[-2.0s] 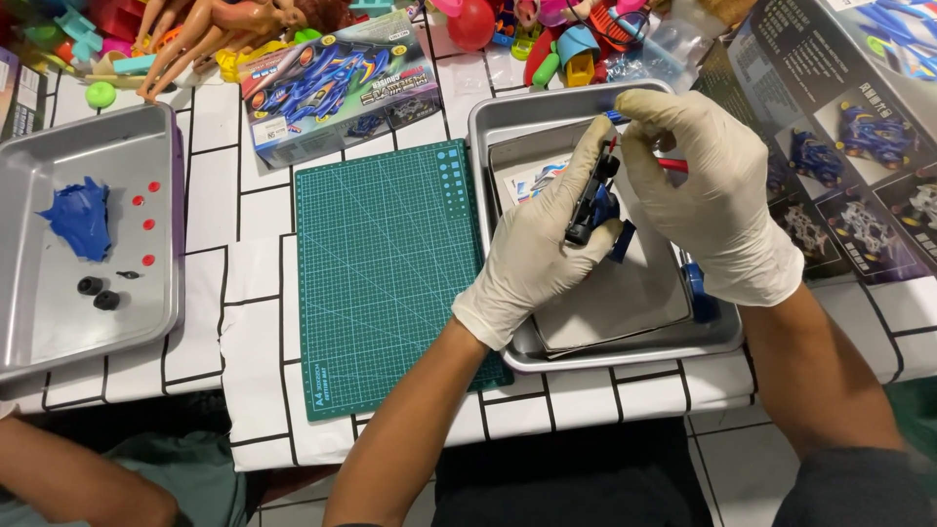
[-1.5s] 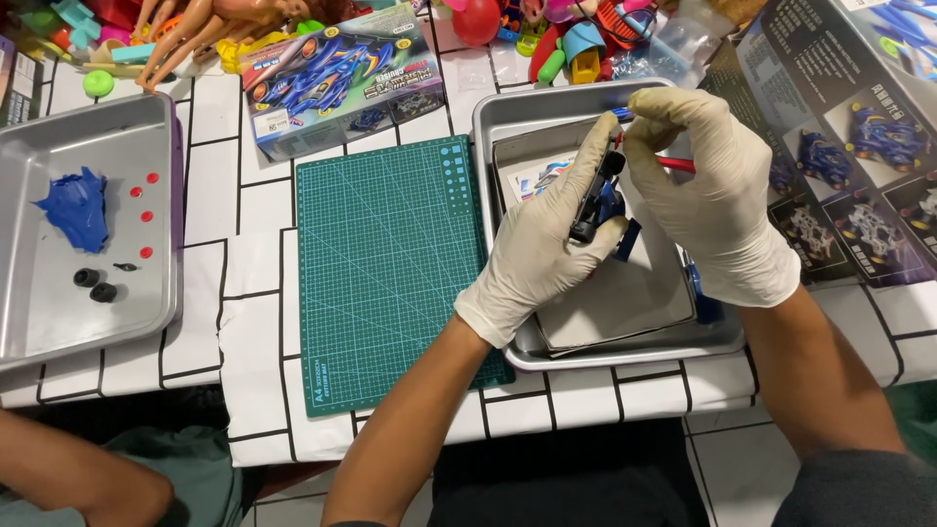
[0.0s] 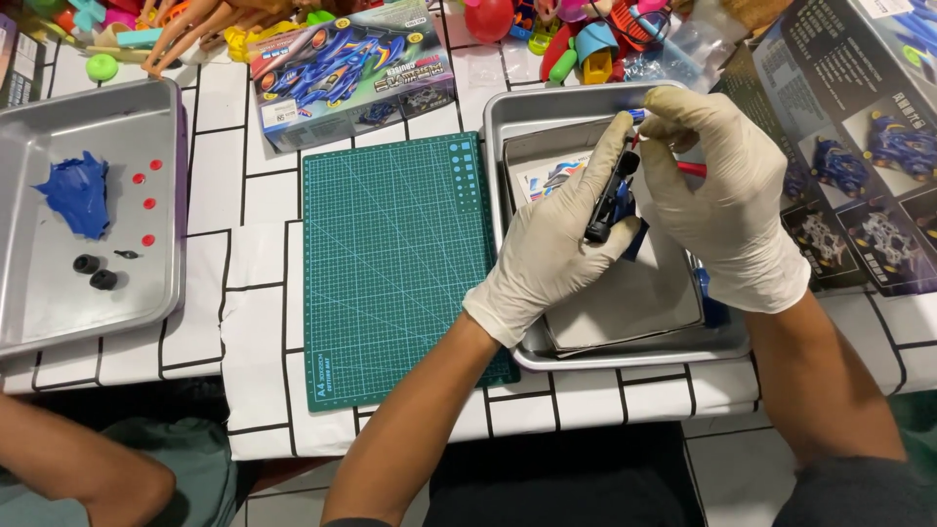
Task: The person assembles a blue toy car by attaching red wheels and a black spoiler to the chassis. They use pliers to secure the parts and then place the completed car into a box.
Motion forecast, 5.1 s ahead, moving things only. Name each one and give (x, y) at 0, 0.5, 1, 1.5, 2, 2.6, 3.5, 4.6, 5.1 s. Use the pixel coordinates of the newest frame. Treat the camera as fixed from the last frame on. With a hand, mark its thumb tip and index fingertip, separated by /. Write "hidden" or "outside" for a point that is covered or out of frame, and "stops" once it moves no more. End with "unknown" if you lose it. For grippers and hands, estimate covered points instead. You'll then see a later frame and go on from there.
blue toy car: (616, 201) (616, 203) (618, 201) (620, 206) (624, 205) (557, 160) (449, 157) (466, 159) (448, 158)
grey cardboard box base: (609, 255) (609, 255) (609, 255) (609, 255) (609, 255) (609, 255) (597, 166) (585, 223) (585, 223)
left hand: (624, 220)/(622, 122) (623, 221)/(624, 124) (625, 222)/(622, 121) (627, 228)/(631, 130) (627, 229)/(632, 129) (561, 154)/(526, 126) (433, 134)/(428, 127) (472, 142)/(441, 122) (446, 129)/(422, 114)
right hand: (659, 124)/(658, 98) (661, 129)/(655, 104) (668, 132)/(663, 97) (664, 137)/(657, 104) (670, 137)/(658, 106) (730, 85)/(732, 38) (688, 136)/(690, 72) (567, 210)/(556, 195) (530, 225)/(531, 202)

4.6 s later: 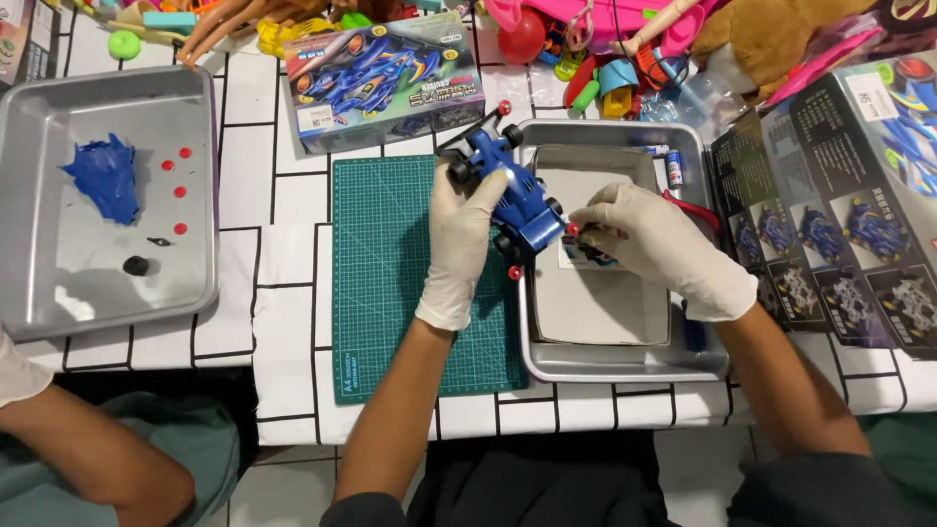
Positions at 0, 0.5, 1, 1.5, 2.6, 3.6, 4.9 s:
blue toy car: (507, 192) (493, 193) (568, 253) (571, 277) (578, 268) (578, 274) (583, 281)
small red roller wheel: hidden hidden (616, 153) (550, 201) (556, 197) (560, 203) (576, 210)
left hand: (515, 179)/(486, 155) (496, 168)/(473, 150) (564, 223)/(561, 168) (579, 248)/(578, 202) (584, 240)/(582, 202) (587, 247)/(584, 201) (593, 257)/(599, 229)
right hand: (586, 239)/(577, 223) (549, 247)/(552, 226) (613, 164)/(624, 154) (557, 196)/(556, 187) (575, 191)/(565, 178) (570, 203)/(556, 187) (586, 218)/(577, 187)

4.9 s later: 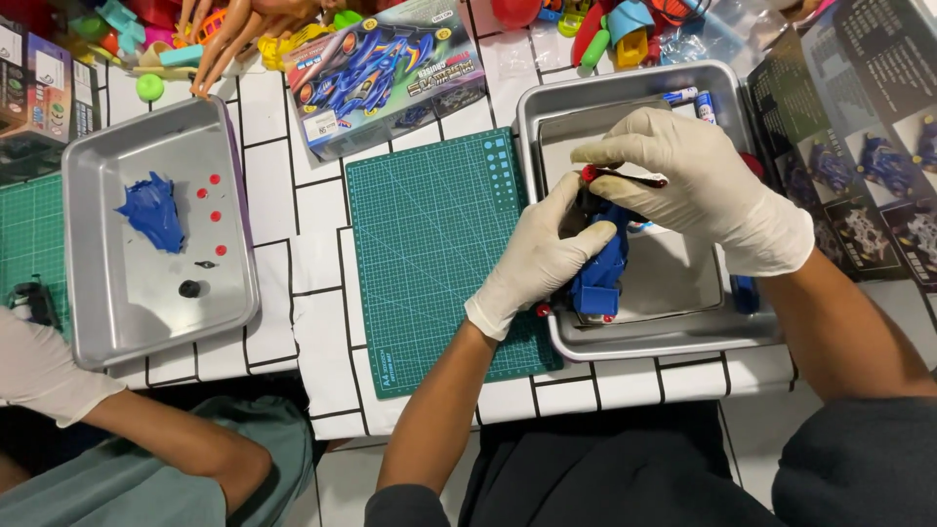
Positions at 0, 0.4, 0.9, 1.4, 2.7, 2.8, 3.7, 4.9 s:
blue toy car: (599, 252) (599, 255) (584, 208) (631, 198) (622, 220) (617, 222) (633, 233) (633, 233)
small red roller wheel: (589, 174) (585, 174) (520, 139) (555, 157) (559, 200) (559, 200) (555, 198) hidden
left hand: (606, 225)/(612, 193) (605, 225)/(608, 200) (573, 175)/(561, 148) (613, 209)/(607, 166) (553, 172)/(555, 167) (557, 174)/(559, 169) (571, 188)/(546, 162) (575, 175)/(544, 141)
right hand: (597, 183)/(580, 151) (594, 173)/(582, 156) (656, 189)/(642, 140) (620, 263)/(659, 168) (619, 256)/(642, 190) (614, 261)/(632, 190) (639, 135)/(642, 102) (652, 70)/(644, 70)

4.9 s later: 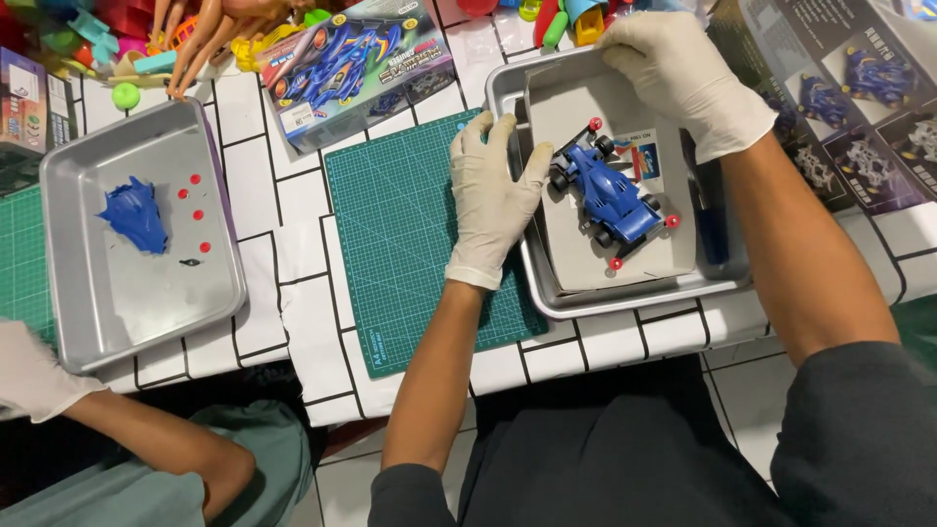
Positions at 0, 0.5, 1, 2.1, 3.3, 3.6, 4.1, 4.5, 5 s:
blue toy car: (609, 193) (613, 152) (528, 149) (582, 262) hidden hidden hidden hidden hidden
grey cardboard box base: (609, 176) (620, 121) (527, 112) (581, 227) (621, 268) (623, 274) hidden hidden hidden
printed cardboard box lid: hidden (644, 275) (644, 275) (639, 107) (631, 166) (622, 169) (621, 165) (608, 168) (613, 163)
small red roller wheel: hidden (540, 106) (453, 110) (507, 212) hidden hidden hidden hidden hidden
left hand: (545, 147)/(513, 119) (512, 134)/(511, 89) (456, 110)/(472, 95) (498, 213)/(485, 158) (534, 197)/(515, 157) (583, 208)/(540, 155) (572, 280)/(572, 199) (555, 277)/(573, 204) (564, 276)/(575, 208)

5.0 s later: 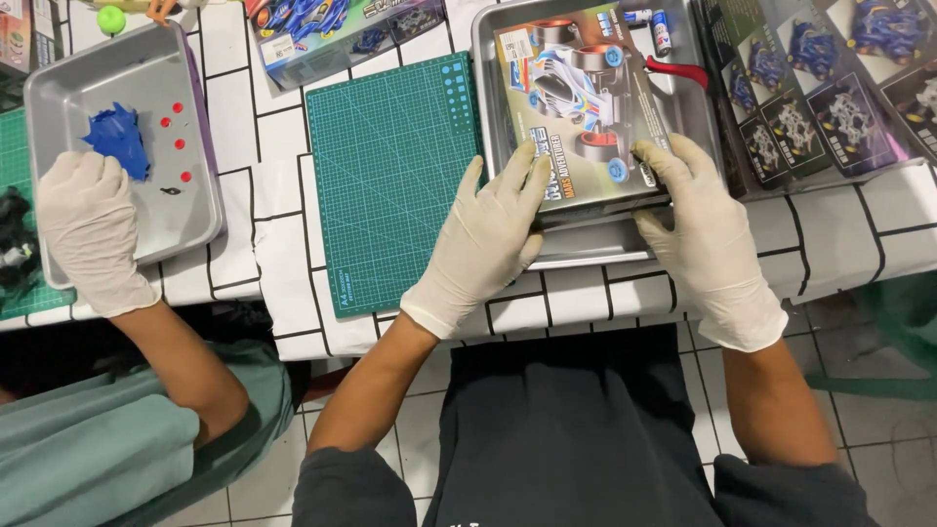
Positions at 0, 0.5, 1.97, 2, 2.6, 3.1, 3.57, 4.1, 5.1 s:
printed cardboard box lid: (578, 111) (582, 112) (576, 108) (576, 108) (567, 101) (563, 101) (559, 101) (560, 105) (567, 90)
left hand: (534, 235)/(544, 163) (528, 214)/(544, 169) (533, 229)/(549, 161) (532, 225)/(549, 159) (564, 237)/(587, 142) (593, 203)/(637, 133) (597, 205)/(634, 138) (560, 188)/(543, 126) (514, 164)/(497, 104)
right hand: (650, 223)/(647, 141) (644, 215)/(693, 129) (648, 212)/(670, 158) (650, 212)/(671, 153) (640, 214)/(662, 138) (637, 201)/(657, 128) (662, 199)/(658, 135) (630, 185)/(625, 145) (629, 180)/(654, 121)

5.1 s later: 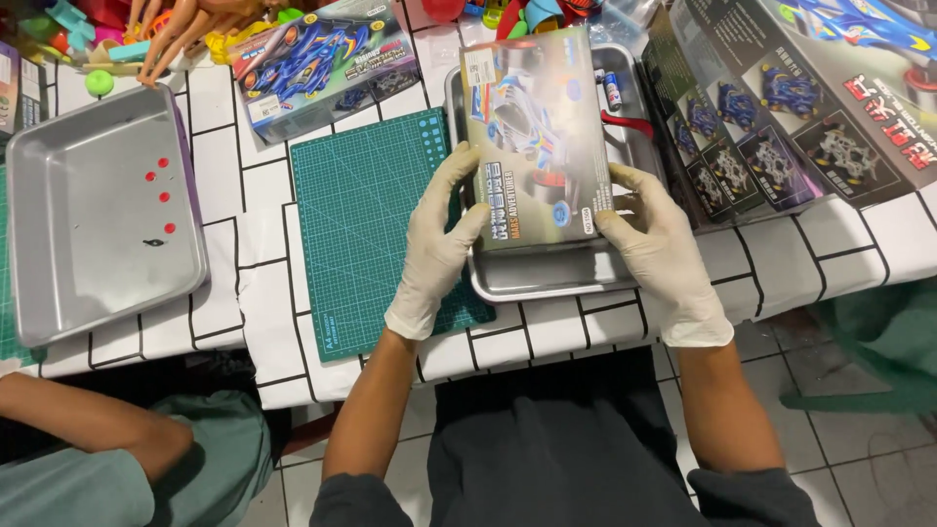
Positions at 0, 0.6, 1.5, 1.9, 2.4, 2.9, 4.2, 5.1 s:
blue toy car: hidden hidden hidden (370, 243) (384, 193) (470, 180) (464, 192) (457, 167)
grey cardboard box base: hidden hidden (357, 319) (386, 268) (419, 200) (513, 185) (505, 207) (473, 183)
printed cardboard box lid: (536, 141) (336, 234) (299, 228) (297, 226) (240, 202) (267, 128) (456, 282) (427, 232)
small red roller wheel: hidden hidden hidden hidden (318, 193) (384, 188) (382, 190) (397, 137)
left hand: (493, 206)/(475, 153) (324, 297)/(281, 274) (324, 319)/(246, 279) (312, 321)/(234, 285) (234, 303)/(191, 265) (139, 184)/(191, 176) (355, 124)/(403, 164) (474, 294)/(432, 233)
right hand: (597, 217)/(615, 165) (424, 294)/(429, 220) (384, 307)/(400, 218) (417, 256)/(428, 200) (515, 221)/(521, 185) (662, 197)/(663, 164) (601, 266)/(602, 248) (540, 255)/(548, 253)

